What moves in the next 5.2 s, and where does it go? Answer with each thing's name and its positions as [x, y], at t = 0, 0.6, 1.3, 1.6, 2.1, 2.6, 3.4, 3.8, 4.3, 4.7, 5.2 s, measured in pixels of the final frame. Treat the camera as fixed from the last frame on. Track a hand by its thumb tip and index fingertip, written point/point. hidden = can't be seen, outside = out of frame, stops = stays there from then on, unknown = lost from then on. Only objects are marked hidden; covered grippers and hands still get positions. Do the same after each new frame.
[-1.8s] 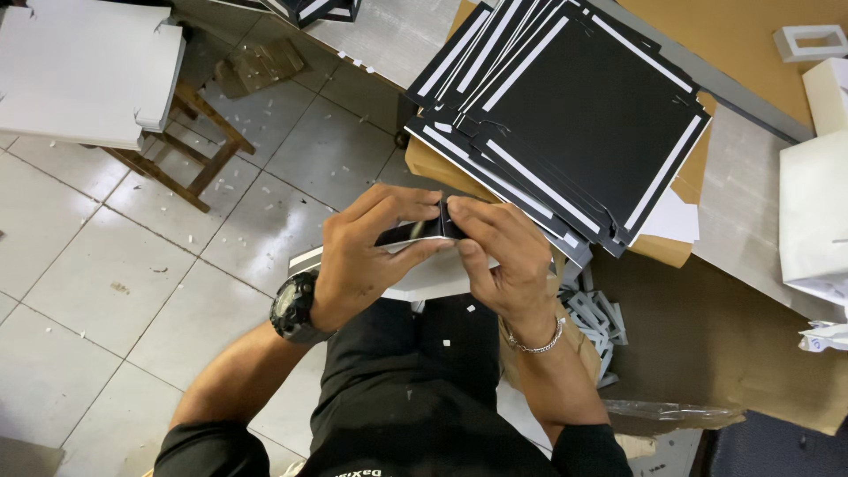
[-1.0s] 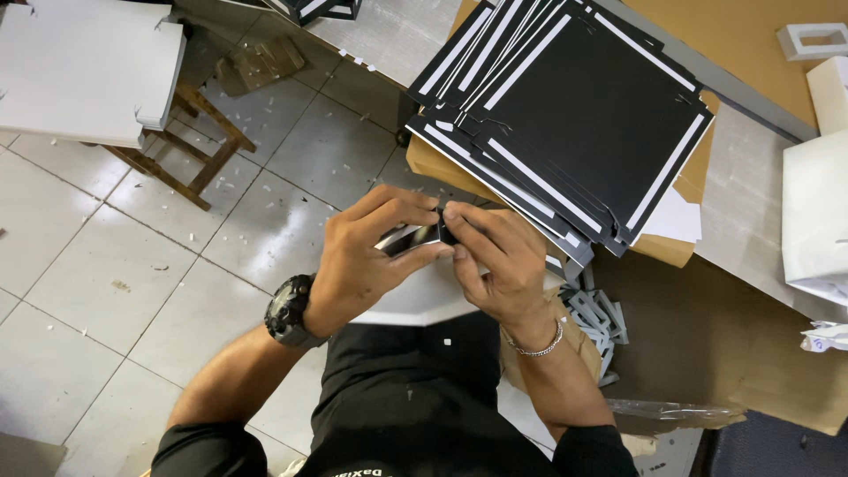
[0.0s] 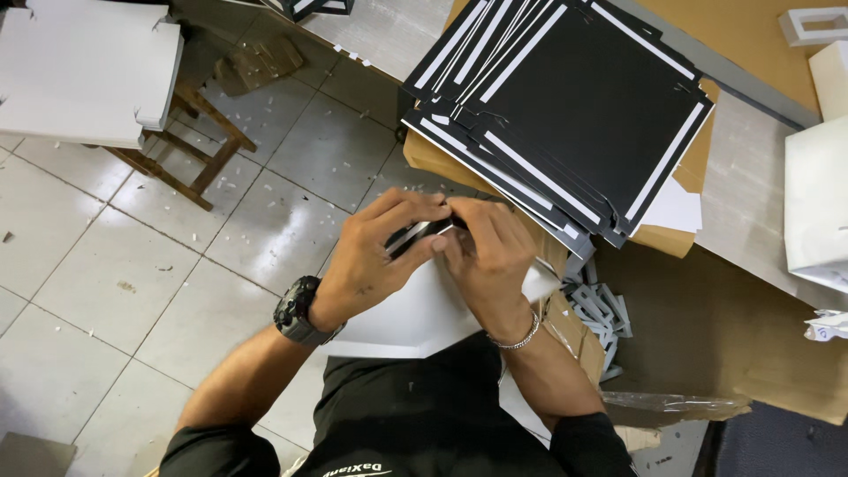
folded black cardboard tray: [424, 299] [347, 280] outside outside outside outside stops
black cardboard box blank with white strips: [591, 113] [591, 113] [591, 113] [591, 113] [591, 113] [582, 106] [570, 107] [570, 102] [573, 100] [582, 92] [581, 98]
left hand: [450, 238]/[448, 213] [365, 258]/[359, 267] [308, 28]/outside outside outside [504, 194]/[524, 146] [496, 183]/[509, 160] [517, 186]/[516, 159] [527, 137]/[545, 99] [523, 127]/[543, 107] [529, 140]/[539, 111]
right hand: [436, 213]/[445, 204] [415, 192]/[407, 172] [462, 180]/[469, 149] [516, 168]/[523, 146] [546, 196]/[569, 158] [532, 213]/[542, 181] [559, 211]/[562, 194] [561, 192]/[559, 181] [581, 154]/[606, 120] [502, 179]/[522, 134] [589, 204]/[596, 175]

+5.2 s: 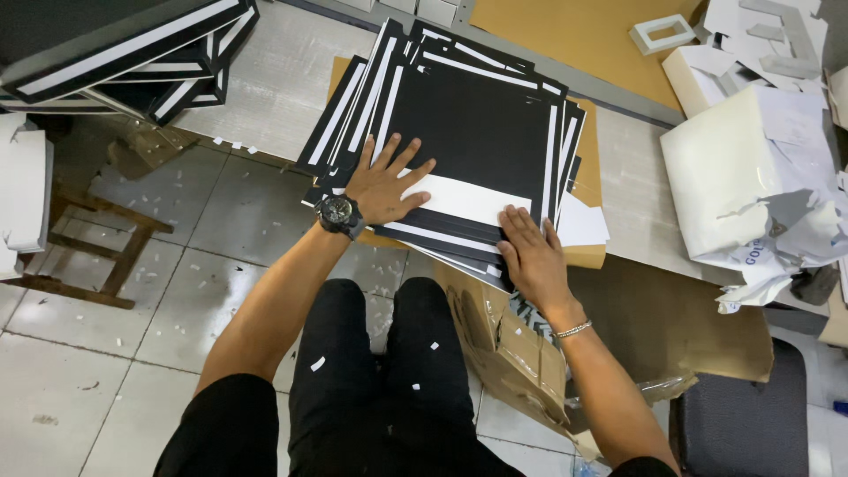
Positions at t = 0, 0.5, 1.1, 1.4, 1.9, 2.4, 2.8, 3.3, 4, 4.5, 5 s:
left hand: [428, 195]/[433, 163] [431, 208]/[434, 182] [425, 201]/[436, 177] [425, 200]/[437, 180] [425, 186]/[437, 171] [413, 208]/[433, 194] [415, 211]/[434, 200] [409, 212]/[432, 199] [424, 177]/[435, 164] [428, 188]/[428, 187] [422, 225]/[426, 191]
right hand: [498, 245]/[500, 215] [463, 210]/[463, 193] [463, 209]/[467, 195] [466, 209]/[471, 197] [487, 203]/[492, 191] [474, 236]/[479, 210] [417, 239]/[437, 196] [508, 237]/[521, 208] [461, 192]/[463, 178] [483, 201]/[479, 198] [415, 238]/[436, 191]

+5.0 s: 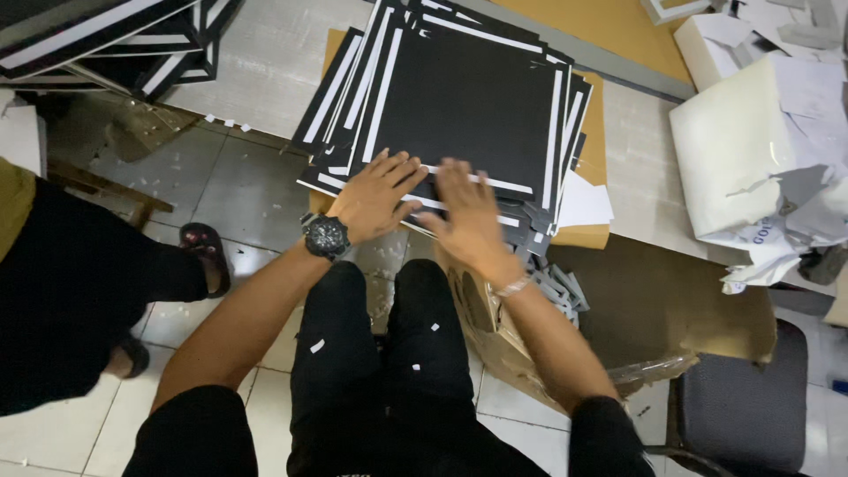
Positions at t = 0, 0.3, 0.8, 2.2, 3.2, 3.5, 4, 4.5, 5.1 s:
black cardboard box blank with white strips: [466, 114] [467, 114] [466, 114] [471, 140] [479, 126] [482, 126] [482, 129] [476, 122] [472, 122]
left hand: [422, 205]/[426, 170] [418, 195]/[425, 169] [464, 192]/[479, 167] [376, 147]/[396, 123] [430, 160]/[440, 137] [435, 172]/[437, 139] [433, 180]/[453, 130] [422, 181]/[419, 158] [415, 168]/[418, 161]
right hand: [415, 219]/[436, 171] [483, 205]/[499, 174] [573, 196]/[572, 168] [527, 208]/[505, 181] [488, 182]/[513, 138] [423, 220]/[436, 171] [494, 207]/[512, 172] [455, 192]/[468, 177] [487, 190]/[491, 176]

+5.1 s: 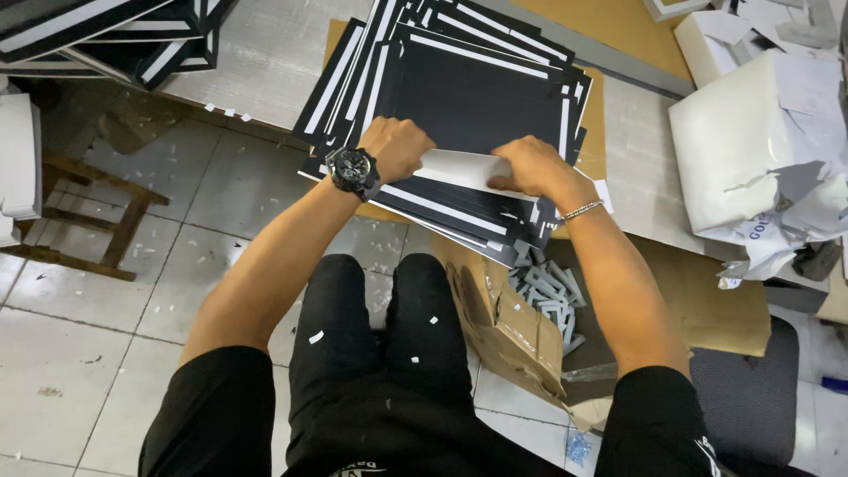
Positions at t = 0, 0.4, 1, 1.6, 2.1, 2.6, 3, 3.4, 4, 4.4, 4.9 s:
black cardboard box blank with white strips: [474, 114] [476, 117] [472, 124] [473, 124] [472, 126] [475, 116] [475, 108] [473, 114] [472, 118] [471, 128] [475, 142]
left hand: [417, 160]/[420, 153] [417, 171]/[419, 173] [396, 230]/[432, 171] [395, 207]/[433, 166] [414, 221]/[426, 172] [423, 148]/[439, 130] [422, 142]/[430, 142] [424, 186]/[429, 159] [416, 154]/[403, 145] [397, 178]/[370, 156] [420, 163]/[365, 158]
right hand: [489, 183]/[493, 170] [490, 185]/[497, 185] [477, 227]/[487, 187] [461, 211]/[476, 174] [514, 204]/[530, 183] [478, 162]/[482, 151] [473, 160]/[481, 157] [491, 204]/[496, 172] [549, 193]/[561, 193] [541, 206]/[540, 217] [494, 242]/[486, 249]

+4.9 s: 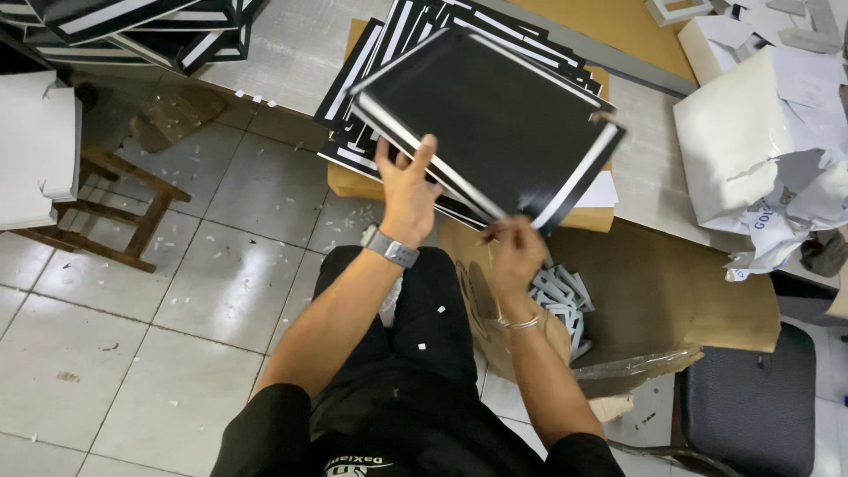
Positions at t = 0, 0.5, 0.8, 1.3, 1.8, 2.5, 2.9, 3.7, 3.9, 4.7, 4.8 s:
black cardboard box blank with white strips: [484, 122] [481, 115] [496, 121] [487, 121] [493, 106] [498, 106] [497, 102] [497, 99] [498, 98] [496, 111] [499, 108]
left hand: [431, 140]/[380, 141] [429, 108]/[404, 74] [441, 118]/[407, 54] [428, 188]/[433, 185] [442, 151]/[462, 112] [440, 153]/[450, 128] [449, 163]/[459, 130] [443, 159]/[454, 153] [445, 155]/[457, 146] [446, 172]/[468, 155] [455, 168]/[467, 159]
right hand: [500, 217]/[493, 224] [501, 246]/[544, 204] [513, 203]/[501, 191] [494, 211]/[486, 190] [490, 174]/[516, 125] [497, 212]/[510, 173] [481, 174]/[486, 140] [482, 176]/[487, 165] [502, 173]/[510, 165] [478, 202]/[496, 168] [451, 198]/[476, 158]

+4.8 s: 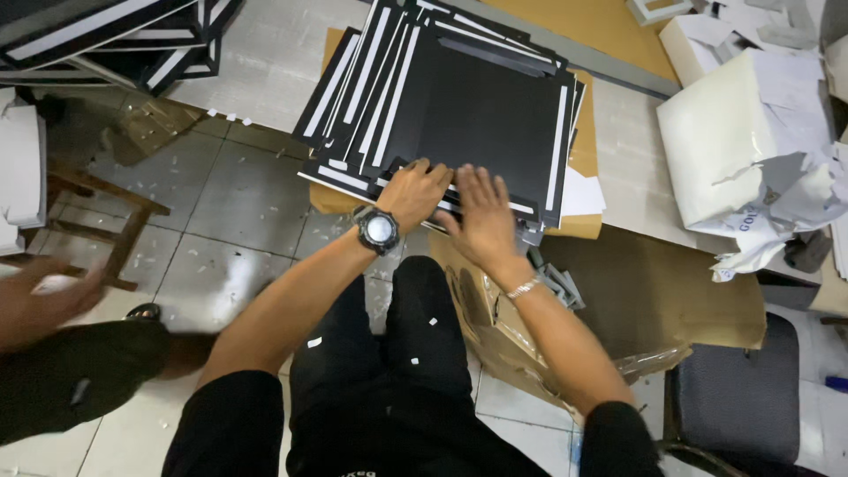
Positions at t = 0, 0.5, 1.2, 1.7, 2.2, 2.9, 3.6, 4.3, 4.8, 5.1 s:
black cardboard box blank with white strips: [480, 122] [485, 122] [486, 111] [483, 108] [486, 111] [481, 110] [495, 107] [472, 147] [460, 134] [464, 122]
left hand: [437, 184]/[449, 174] [420, 204]/[443, 175] [443, 151]/[450, 146] [441, 159]/[444, 157] [433, 180]/[449, 177] [424, 182]/[444, 162] [483, 155]/[493, 151] [441, 202]/[440, 144] [394, 198]/[405, 192] [414, 164]/[414, 151]
right hand: [434, 216]/[458, 174] [500, 225]/[514, 188] [480, 169]/[482, 158] [480, 163]/[488, 162] [465, 202]/[478, 171] [517, 209]/[537, 178] [580, 206]/[622, 170] [510, 219]/[494, 198] [514, 225]/[497, 209] [505, 193]/[505, 180]

